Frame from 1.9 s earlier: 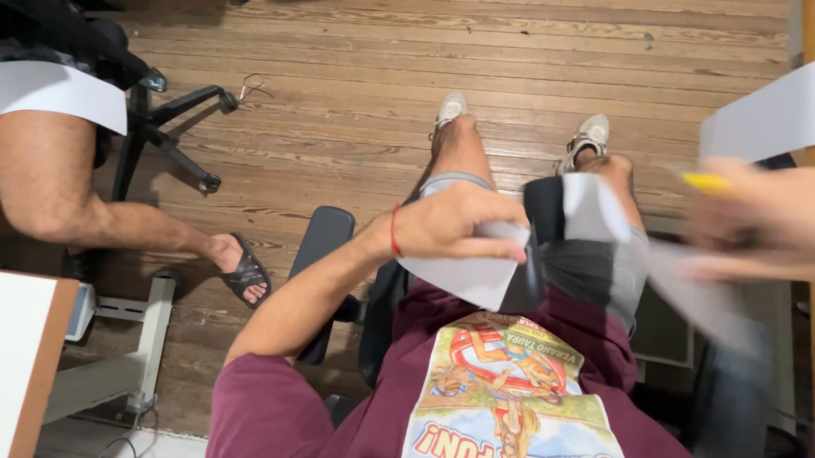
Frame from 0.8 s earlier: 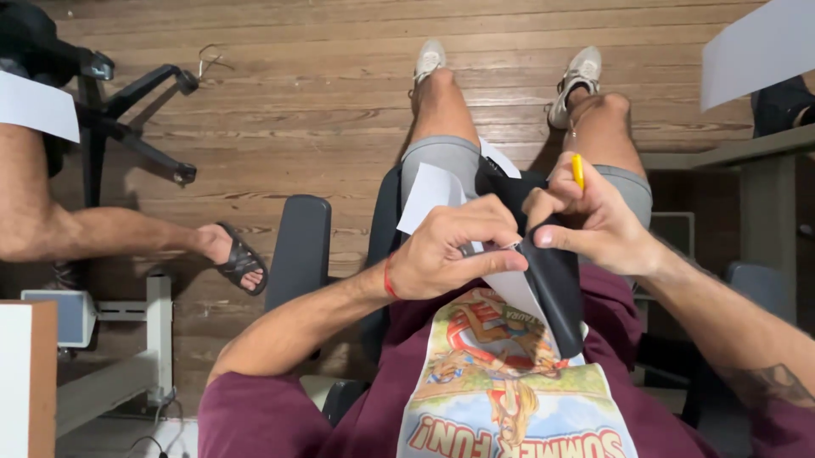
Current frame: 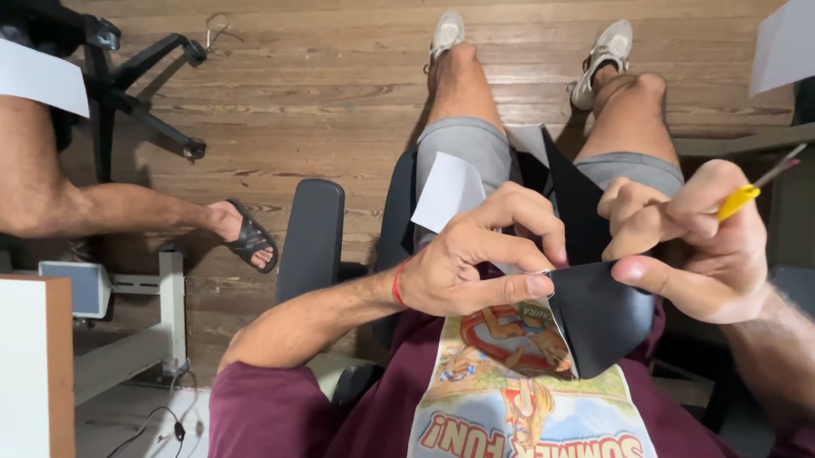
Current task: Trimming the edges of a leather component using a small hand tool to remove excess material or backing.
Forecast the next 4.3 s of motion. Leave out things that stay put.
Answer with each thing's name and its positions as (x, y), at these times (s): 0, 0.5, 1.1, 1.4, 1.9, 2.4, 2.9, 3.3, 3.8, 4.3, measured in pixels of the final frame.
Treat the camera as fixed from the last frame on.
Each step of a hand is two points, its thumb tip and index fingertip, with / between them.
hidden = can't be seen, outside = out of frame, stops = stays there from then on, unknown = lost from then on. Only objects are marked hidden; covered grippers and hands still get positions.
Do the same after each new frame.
black leather piece with white backing: (579, 280) (555, 272) (557, 248) (558, 246) (557, 239) (550, 223) (552, 236) (545, 214) (563, 226) (564, 228)
yellow-handled seam ripper: (739, 200) (601, 166) (599, 317) (597, 317) (587, 311) (593, 298) (583, 303) (584, 284) (595, 299) (585, 300)
left hand: (546, 285)/(549, 285) (537, 283)/(542, 285) (530, 288)/(545, 284) (535, 292)/(543, 283) (547, 295)/(536, 283) (531, 262)/(533, 256) (542, 284)/(552, 274) (530, 253)/(534, 247) (534, 262)/(522, 256) (537, 278)/(529, 268)
right hand: (622, 265)/(694, 230) (562, 223)/(578, 192) (601, 320)/(631, 317) (597, 317)/(629, 322) (591, 324)/(609, 324) (600, 306)/(614, 315) (596, 314)/(600, 321) (600, 293)/(612, 314) (609, 306)/(604, 311) (599, 313)/(609, 316)

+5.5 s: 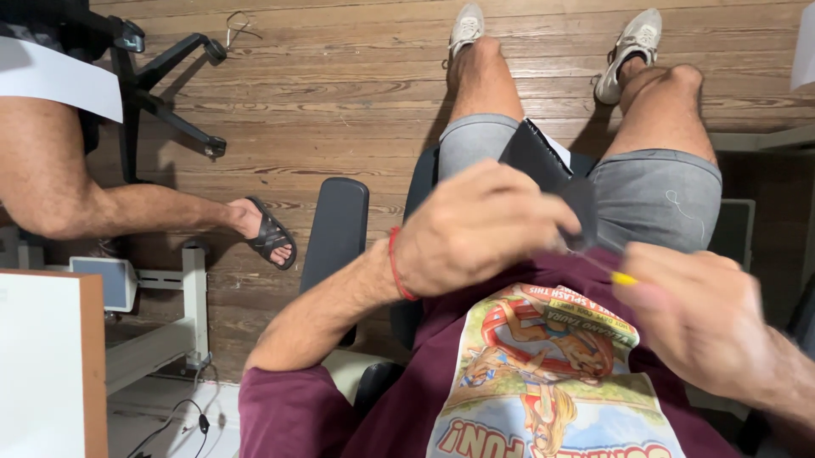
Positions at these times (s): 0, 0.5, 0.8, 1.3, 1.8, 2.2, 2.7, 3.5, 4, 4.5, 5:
black leather piece with white backing: (570, 206) (590, 224) (585, 230) (589, 233) (589, 237) (584, 238) (576, 260) (578, 266) (574, 253) stops
yellow-handled seam ripper: (621, 279) (622, 306) (623, 305) (621, 305) (614, 303) (609, 290) (607, 286) (607, 281) (608, 259) (672, 202) (722, 222)
left hand: (542, 231)/(547, 230) (561, 273)/(550, 272) (554, 274)/(565, 266) (560, 280)/(564, 271) (564, 276)/(570, 263) (558, 272)/(562, 259) (569, 276)/(582, 266) (571, 277)/(589, 268) (569, 259)/(579, 244) (565, 258)/(579, 240) (565, 249)/(563, 251)
right hand: (655, 293)/(649, 310) (640, 320)/(637, 320) (643, 320)/(653, 323) (629, 317)/(641, 317) (617, 312)/(631, 321) (610, 300)/(637, 317) (621, 296)/(619, 321) (623, 295)/(600, 312) (630, 270)/(615, 295) (591, 258)/(645, 231) (593, 263)/(692, 252)

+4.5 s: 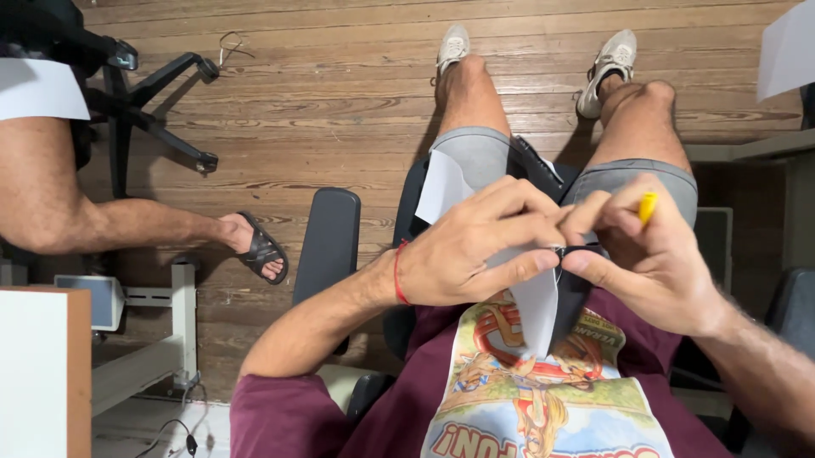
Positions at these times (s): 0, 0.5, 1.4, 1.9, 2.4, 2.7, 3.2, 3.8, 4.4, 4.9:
yellow-handled seam ripper: (647, 206) (692, 224) (657, 181) (600, 287) (582, 286) (576, 282) (614, 251) (675, 195) (663, 210) (640, 229)
left hand: (548, 259)/(562, 242) (549, 251)/(547, 253) (550, 270)/(556, 268) (539, 254)/(537, 253) (542, 256)/(538, 254) (542, 258)/(540, 255) (561, 266)/(564, 261) (545, 253)/(542, 252) (550, 257)/(545, 257) (556, 280)/(547, 282)
right hand: (574, 261)/(624, 234) (576, 265)/(667, 252) (566, 254)/(620, 211) (602, 299)/(604, 300) (583, 295)/(605, 312) (583, 294)/(598, 311) (624, 260)/(603, 285) (578, 268)/(641, 230) (583, 260)/(646, 245) (581, 287)/(597, 267)

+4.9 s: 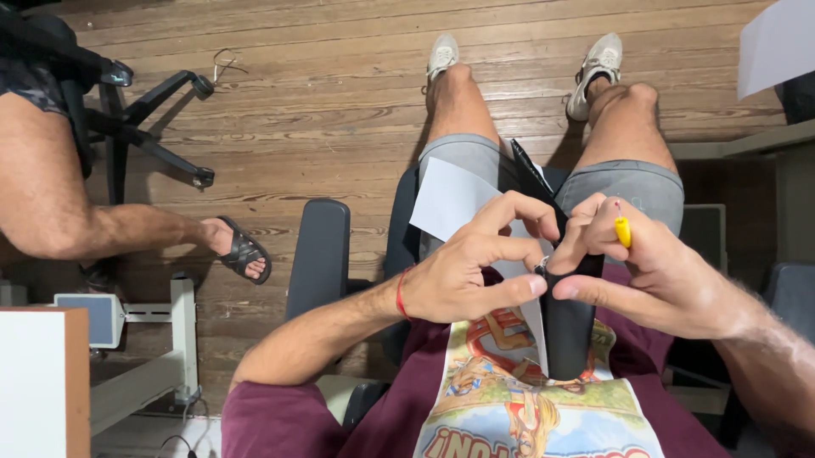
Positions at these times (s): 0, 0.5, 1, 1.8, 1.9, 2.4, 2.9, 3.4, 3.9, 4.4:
black leather piece with white backing: (553, 274) (544, 270) (526, 255) (520, 253) (521, 252) (522, 246) (529, 251) (535, 255) (539, 266) (536, 273)
yellow-handled seam ripper: (623, 230) (606, 179) (581, 296) (566, 284) (564, 282) (561, 271) (560, 269) (630, 237) (668, 206) (640, 228)
left hand: (542, 283)/(535, 286) (541, 287)/(530, 290) (524, 265)/(513, 269) (529, 264)/(517, 267) (528, 262)/(513, 269) (530, 254)/(503, 265) (542, 268)/(529, 270) (528, 273)/(518, 276) (515, 256)/(512, 268) (518, 264)/(517, 282)
right hand: (569, 289)/(584, 269) (550, 257)/(605, 219) (584, 303)/(624, 317) (576, 294)/(595, 313) (573, 291)/(588, 310) (570, 283)/(576, 304) (577, 277)/(560, 308) (616, 256)/(602, 274) (557, 276)/(641, 235) (559, 274)/(622, 261)

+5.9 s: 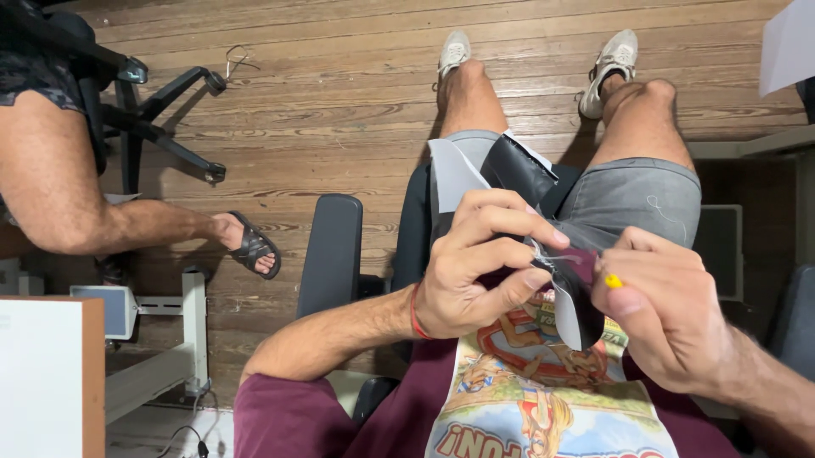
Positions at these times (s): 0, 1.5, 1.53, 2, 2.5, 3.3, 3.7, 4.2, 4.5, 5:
black leather piece with white backing: (550, 261) (556, 256) (555, 256) (555, 262) (547, 265) (524, 258) (524, 258) (525, 258) (524, 251) (526, 246)
yellow-handled seam ripper: (614, 281) (636, 209) (635, 211) (635, 233) (625, 196) (618, 266) (585, 302) (579, 297) (572, 288) (580, 285)
left hand: (543, 275)/(536, 274) (539, 264)/(534, 265) (537, 261)/(532, 263) (546, 278)/(511, 287) (548, 289)/(534, 318) (527, 272)/(532, 271) (533, 276)/(523, 275) (539, 273)/(518, 275) (539, 272)/(536, 270) (536, 265)/(533, 266)
right hand: (619, 295)/(612, 321) (558, 286)/(628, 241) (558, 284)/(627, 243) (569, 281)/(623, 262) (572, 277)/(613, 238) (635, 280)/(624, 280) (597, 312)/(619, 318) (581, 303)/(600, 314) (573, 298)/(586, 311) (587, 295)/(584, 318)

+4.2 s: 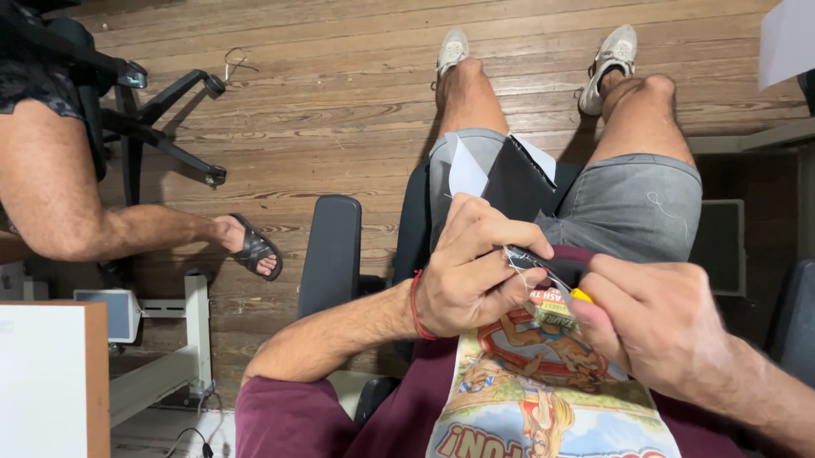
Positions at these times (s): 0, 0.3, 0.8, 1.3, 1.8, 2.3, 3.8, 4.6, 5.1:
black leather piece with white backing: (525, 257) (524, 250) (525, 245) (529, 250) (530, 251) (531, 249) (543, 259) (565, 215) (548, 204)
yellow-handled seam ripper: (579, 295) (573, 286) (580, 283) (579, 286) (571, 275) (571, 269) (622, 204) (697, 173) (695, 166)
left hand: (539, 271)/(517, 274) (539, 271)/(535, 269) (536, 264)/(533, 264) (540, 267)/(534, 261) (540, 269)/(544, 260) (545, 266)/(547, 259) (534, 270)/(525, 294) (553, 272)/(531, 235) (544, 213)/(536, 205)
right hand: (582, 301)/(601, 312) (574, 296)/(587, 309) (588, 292)/(586, 316) (583, 292)/(599, 316) (579, 288)/(568, 309) (589, 276)/(584, 308) (563, 270)/(614, 240) (591, 218)/(665, 199) (601, 226)/(684, 193)

